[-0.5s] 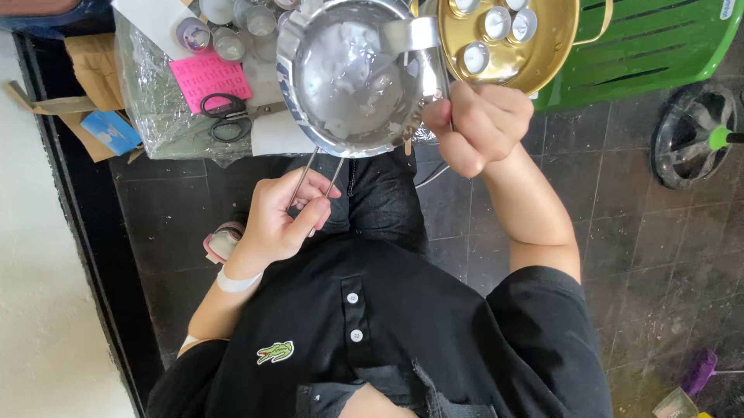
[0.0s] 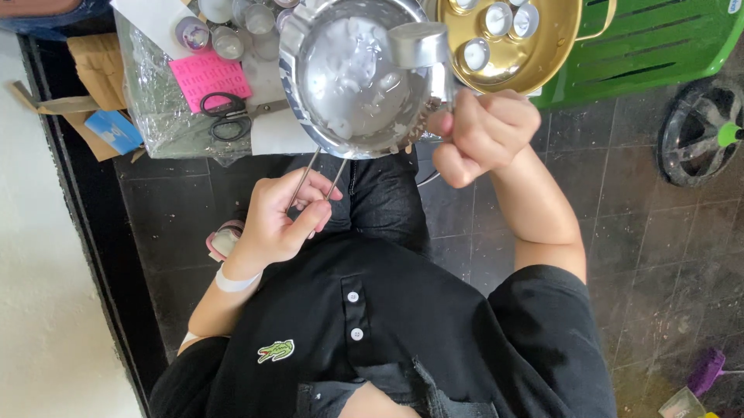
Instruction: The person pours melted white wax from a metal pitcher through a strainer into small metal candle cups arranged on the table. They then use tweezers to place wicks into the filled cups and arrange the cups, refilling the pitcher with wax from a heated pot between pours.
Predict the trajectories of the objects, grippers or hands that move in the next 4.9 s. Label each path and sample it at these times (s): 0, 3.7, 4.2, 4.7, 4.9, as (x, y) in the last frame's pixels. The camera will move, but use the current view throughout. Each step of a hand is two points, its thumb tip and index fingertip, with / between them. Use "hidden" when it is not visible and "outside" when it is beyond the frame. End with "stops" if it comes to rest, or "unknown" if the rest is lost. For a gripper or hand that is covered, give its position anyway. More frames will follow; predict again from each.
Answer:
steel melting bowl with wire handle: (356, 77) (319, 116) (320, 114) (337, 109) (356, 108)
metal tweezers: (448, 81) hidden hidden hidden (478, 54)
small metal candle cup: hidden hidden hidden (494, 20) (429, 43)
left hand: (326, 202)/(330, 199) (304, 210)/(307, 210) (306, 209)/(309, 208) (320, 206)/(322, 205) (334, 206)/(333, 203)

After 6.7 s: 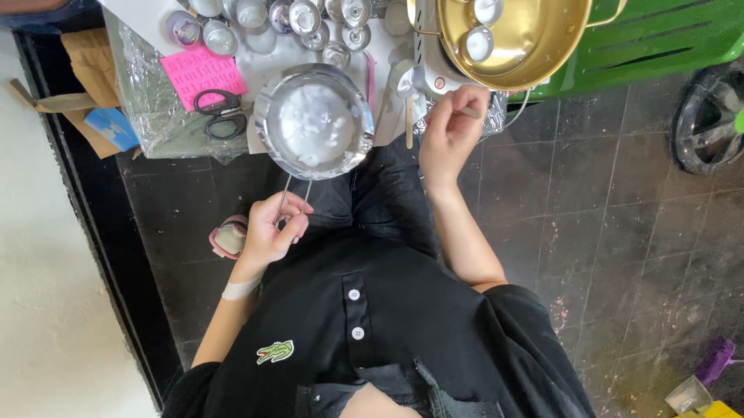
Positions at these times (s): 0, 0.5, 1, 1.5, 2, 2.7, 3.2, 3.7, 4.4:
steel melting bowl with wire handle: (313, 122) (302, 120) (302, 122) (302, 123) (278, 123) (233, 111) (234, 109) (245, 106) (254, 107)
metal tweezers: (451, 104) (420, 102) (410, 83) (394, 44) (386, 55) (355, 37) (378, 95) (358, 83) (350, 80)
small metal candle cup: (405, 78) (397, 75) (386, 42) (366, 35) (377, 38) (390, 43) stops
small metal candle cup: (336, 56) (336, 56) (336, 56) (336, 56) (336, 56) (340, 69) (343, 78) (329, 69) (317, 67)
left hand: (304, 214)/(306, 213) (300, 211)/(300, 210) (300, 213)/(301, 212) (301, 214)/(302, 212) (285, 216)/(287, 214) (257, 210)/(261, 208) (258, 209)/(261, 207) (263, 207)/(266, 205) (268, 207)/(271, 206)
right hand: (441, 96)/(450, 107) (413, 93)/(417, 94) (407, 86)/(416, 84) (383, 35)/(397, 28) (373, 41)/(381, 37) (343, 27)/(353, 23) (379, 91)/(386, 88) (354, 75)/(361, 68) (353, 82)/(365, 72)

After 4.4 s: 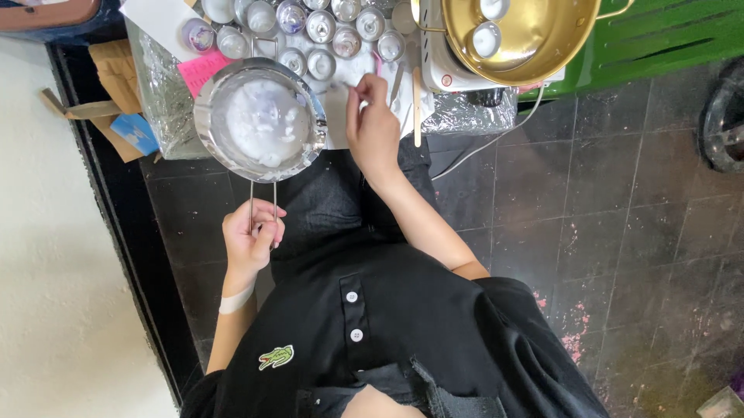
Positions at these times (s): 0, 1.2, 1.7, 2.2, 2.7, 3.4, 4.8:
steel melting bowl with wire handle: (260, 120) (333, 119) (330, 125) (328, 128) (326, 130) (328, 130) (381, 111)
metal tweezers: (352, 91) (515, 12) (526, 6) (557, 40) (520, 25) (526, 33) (451, 107)
small metal candle cup: (317, 80) (301, 71) stops
small metal candle cup: (486, 39) (486, 39) (486, 39) (486, 39) (486, 39) (498, 39) (430, 76)
left hand: (276, 216)/(279, 215) (327, 208)/(323, 212) (324, 214)/(322, 217) (322, 218)/(320, 220) (322, 221)/(319, 221) (323, 221)/(321, 221) (358, 214)/(353, 211)
right hand: (355, 92)/(366, 82) (525, 3)/(521, 8) (542, 6)/(542, 17) (555, 37)/(566, 38) (532, 24)/(534, 29) (539, 25)/(541, 30) (457, 122)/(454, 149)

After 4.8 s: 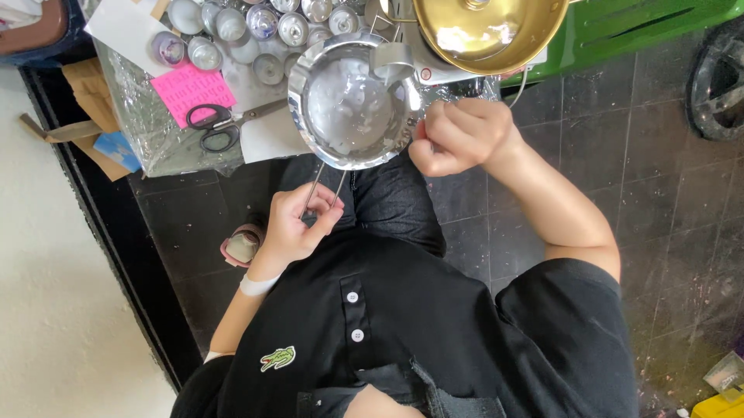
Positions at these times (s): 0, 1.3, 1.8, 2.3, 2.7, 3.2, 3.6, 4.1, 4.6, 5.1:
steel melting bowl with wire handle: (353, 101) (347, 100) (349, 99) (339, 104) (325, 113) (326, 106) (337, 106) (329, 105) (313, 107) (317, 110)
metal tweezers: (418, 91) (420, 101) (413, 101) (505, 15) (503, 7) outside (506, 5) (515, 14) (572, 77) (560, 62)
small metal candle cup: (392, 59) (392, 64) (381, 69) (452, 17) (480, 4) (451, 8) (456, 16) (463, 28) stops
left hand: (339, 209)/(334, 206) (334, 209)/(330, 207) (334, 208)/(330, 207) (328, 208)/(324, 207) (320, 217)/(315, 213) (322, 208)/(317, 207) (327, 211)/(321, 207) (322, 211)/(317, 207) (309, 208)/(309, 208) (310, 209)/(311, 210)
right hand: (427, 106)/(425, 134) (427, 112)/(432, 149) (416, 118)/(421, 143) (526, 11)/(534, 27) outside/(513, 4) outside/(524, 12) unknown

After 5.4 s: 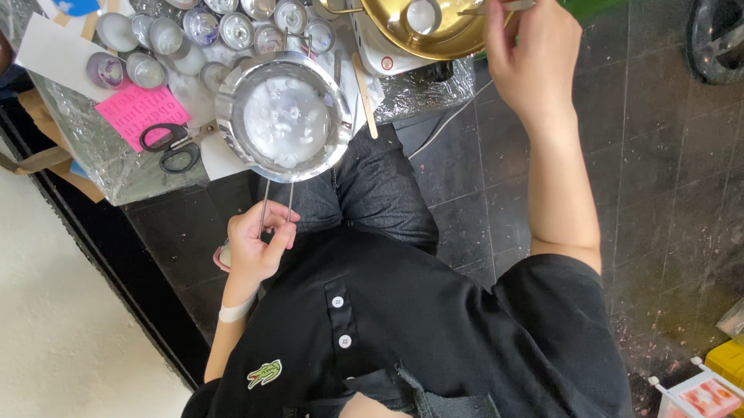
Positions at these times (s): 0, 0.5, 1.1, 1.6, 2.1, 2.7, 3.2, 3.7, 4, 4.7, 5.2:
steel melting bowl with wire handle: (284, 117) (280, 117) (283, 118) (287, 118) (295, 114) (297, 113) (302, 112) (306, 111) (303, 112) (301, 114) (310, 116)
metal tweezers: (498, 8) (451, 4) (475, 22) (497, 39) (508, 49) (511, 49) (518, 47) (554, 18) (565, 18) (516, 34) (465, 88)
small metal candle cup: (422, 16) (423, 17) (426, 13) hidden hidden hidden hidden hidden hidden (445, 15) (391, 61)
left hand: (291, 220)/(290, 221) (289, 220)/(288, 221) (290, 222)/(290, 222) (295, 222)/(292, 221) (301, 220)/(297, 220) (303, 221)/(298, 220) (306, 222)/(301, 219) stops
right hand: (502, 9)/(502, 14) outside/(482, 15) (470, 5)/(475, 16) (490, 20)/(484, 26) (503, 20)/(494, 26) (496, 15)/(500, 34) (502, 17)/(504, 35) outside/(531, 27) outside/(546, 22) (515, 18)/(523, 49) (461, 68)/(476, 91)

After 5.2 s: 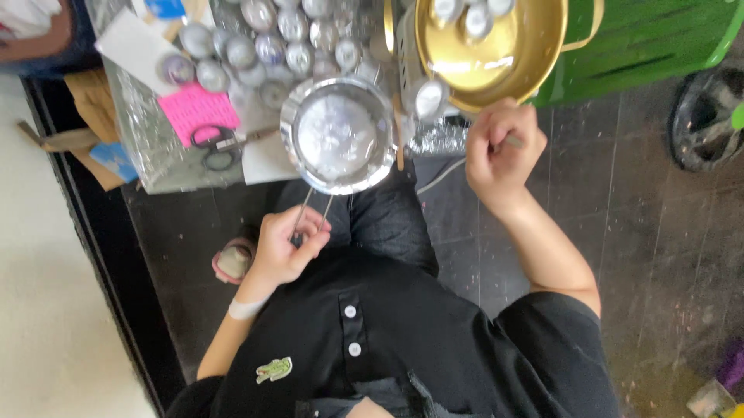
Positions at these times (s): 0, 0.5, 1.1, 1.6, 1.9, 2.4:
steel melting bowl with wire handle: (339, 136) (314, 122) (323, 134) (316, 138) (311, 124) (327, 138)
metal tweezers: (488, 130) (426, 122) (417, 129) (412, 130) (384, 134) (393, 132)
small metal candle cup: (430, 99) (367, 112) (365, 116) (366, 111) (343, 119) (356, 110)
left hand: (325, 233)/(321, 230) (309, 236)/(303, 229) (316, 236)/(309, 234) (315, 228)/(310, 230) (311, 220)/(306, 222) (319, 225)/(313, 227)
right hand: (486, 113)/(499, 134) (427, 114)/(444, 131) (418, 123)/(432, 140) (412, 122)/(425, 138) (386, 130)/(398, 142) (393, 130)/(401, 141)

